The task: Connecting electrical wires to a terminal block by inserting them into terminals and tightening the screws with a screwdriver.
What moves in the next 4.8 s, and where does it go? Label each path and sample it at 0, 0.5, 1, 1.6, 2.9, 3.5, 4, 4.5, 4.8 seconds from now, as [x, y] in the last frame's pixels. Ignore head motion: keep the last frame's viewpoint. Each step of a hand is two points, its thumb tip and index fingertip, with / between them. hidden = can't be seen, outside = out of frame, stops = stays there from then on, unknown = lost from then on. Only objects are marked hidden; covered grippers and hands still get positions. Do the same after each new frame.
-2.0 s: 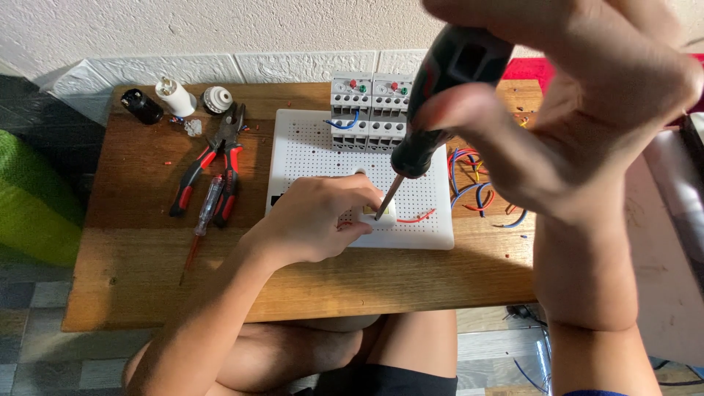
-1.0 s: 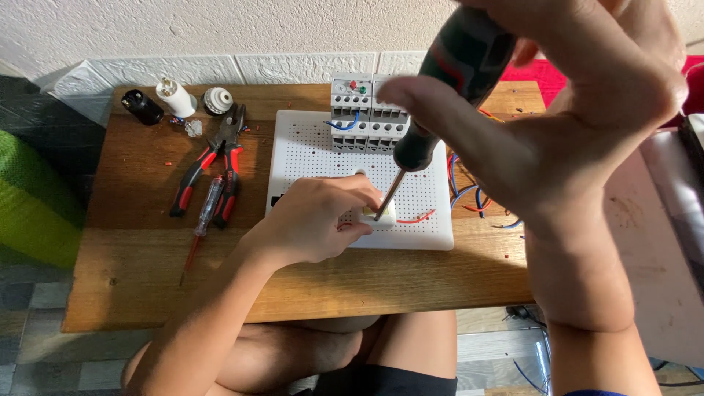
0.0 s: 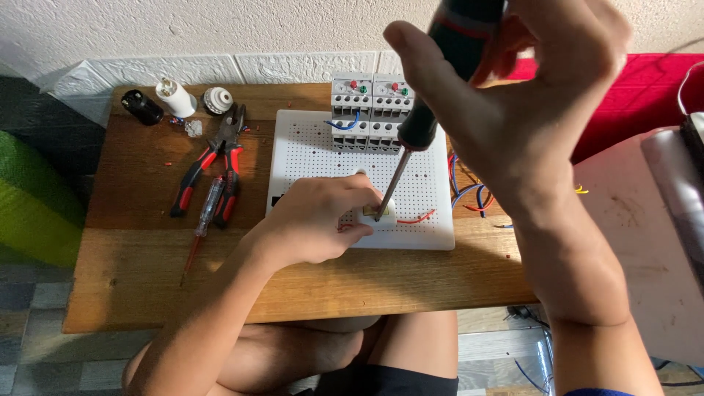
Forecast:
green-handled screwdriver: [427, 110] [420, 113] [406, 115] [414, 107] [421, 122] [427, 120] [424, 121] [424, 128] [434, 130]
right hand: [385, 22]/[460, 58] [501, 64]/[455, 2] [442, 105]/[427, 7] [461, 51]/outside [485, 70]/outside [455, 80]/[427, 4] [458, 76]/outside [485, 92]/outside [467, 81]/[443, 2]

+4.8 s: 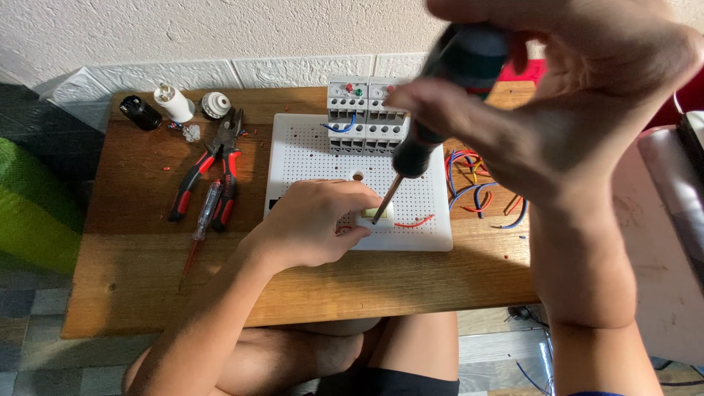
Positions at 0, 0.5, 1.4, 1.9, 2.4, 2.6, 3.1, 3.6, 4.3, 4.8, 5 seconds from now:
green-handled screwdriver: [424, 132] [409, 119] [413, 124] [408, 133] [409, 132] [410, 123] [409, 137] [405, 133] [416, 138] [411, 131] [413, 143]
right hand: [454, 83]/[430, 6] [457, 87]/outside [413, 140]/[418, 14] [446, 120]/[405, 29] [449, 112]/[411, 31] [454, 113]/[412, 27] [455, 116]/[404, 23] [433, 136]/[400, 39] [466, 91]/[430, 0] [454, 108]/[417, 24] [447, 104]/[411, 21]

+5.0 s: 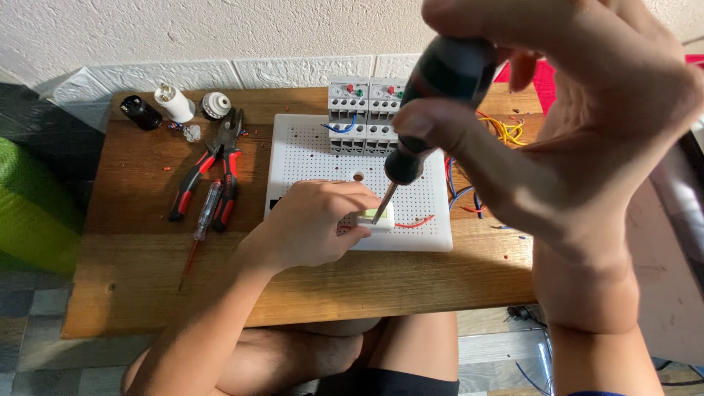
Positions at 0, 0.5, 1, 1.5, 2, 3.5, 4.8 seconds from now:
green-handled screwdriver: [414, 143] [416, 139] [416, 142] [416, 133] [428, 120] [449, 96] [426, 114]
right hand: [447, 104]/[412, 22] [486, 115]/[438, 22] [402, 110]/[446, 16] [474, 102]/[441, 35] [436, 112]/[442, 24] [442, 45]/[477, 23] [415, 73]/[454, 48]

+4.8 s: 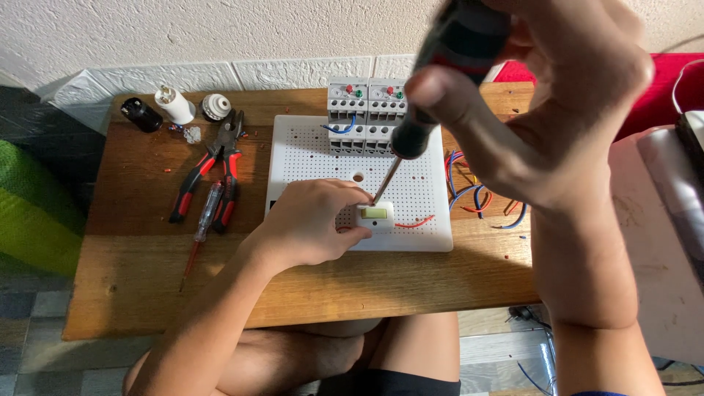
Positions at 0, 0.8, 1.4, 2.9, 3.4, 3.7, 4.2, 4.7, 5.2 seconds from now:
green-handled screwdriver: [424, 113] [442, 127] [419, 112] [410, 98] [412, 111] [420, 96] [413, 108] [420, 106] [410, 102]
left hand: [367, 236]/[370, 208] [364, 232]/[372, 213] [364, 233]/[362, 221] [367, 233]/[369, 206] [367, 232]/[367, 208] [369, 234]/[370, 205] [365, 233]/[365, 210] [364, 234]/[366, 209] [365, 233]/[362, 216]
right hand: [412, 73]/[451, 48] [524, 124]/[491, 67] [437, 98]/[448, 19] [396, 82]/outside [457, 83]/outside [384, 86]/[453, 0] [488, 60]/outside [408, 71]/[437, 35] [444, 74]/[435, 7]

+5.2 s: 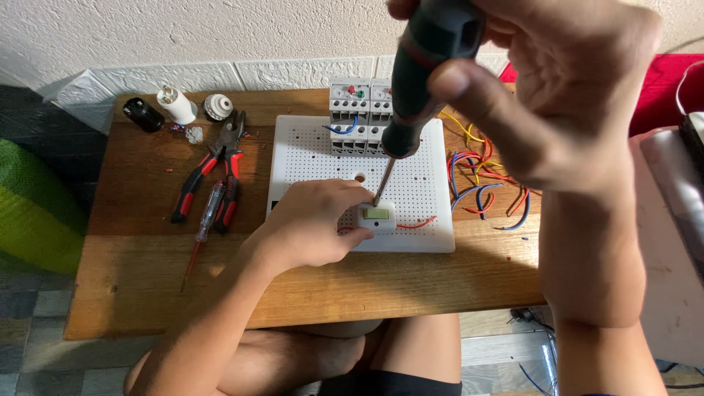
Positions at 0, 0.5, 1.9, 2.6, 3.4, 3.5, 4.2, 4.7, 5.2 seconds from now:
right hand: [448, 75]/[439, 8] [411, 97]/[412, 22] [455, 53]/[433, 32] [432, 50]/outside [435, 41]/outside [464, 63]/outside [416, 14]/[478, 40] [472, 73]/[442, 2] [390, 38]/[460, 17]

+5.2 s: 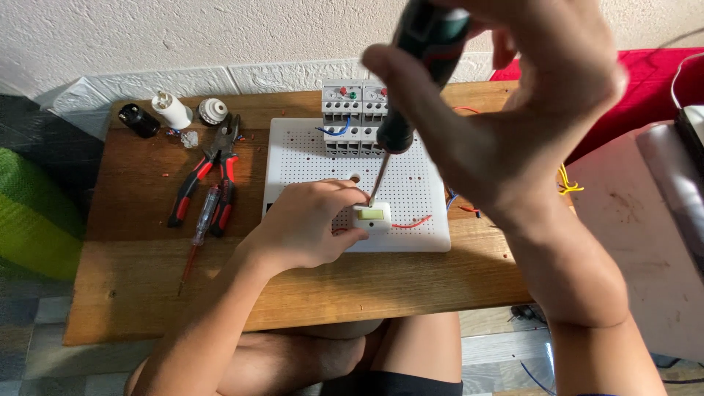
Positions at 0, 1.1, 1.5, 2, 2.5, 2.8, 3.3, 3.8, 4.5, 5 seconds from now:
left hand: [365, 235]/[365, 210] [365, 235]/[365, 211] [361, 232]/[354, 217] [364, 235]/[365, 203] [360, 233]/[357, 216] [361, 234]/[356, 217] [361, 233]/[355, 222] [362, 233]/[357, 216] [362, 235]/[364, 211] [361, 235]/[361, 210]
right hand: [372, 39]/[438, 17] [354, 64]/[435, 56] [449, 71]/outside [377, 66]/[425, 33] [439, 73]/outside [427, 79]/[420, 7] [369, 71]/[430, 40] [426, 94]/[418, 4] [409, 51]/outside [407, 60]/outside

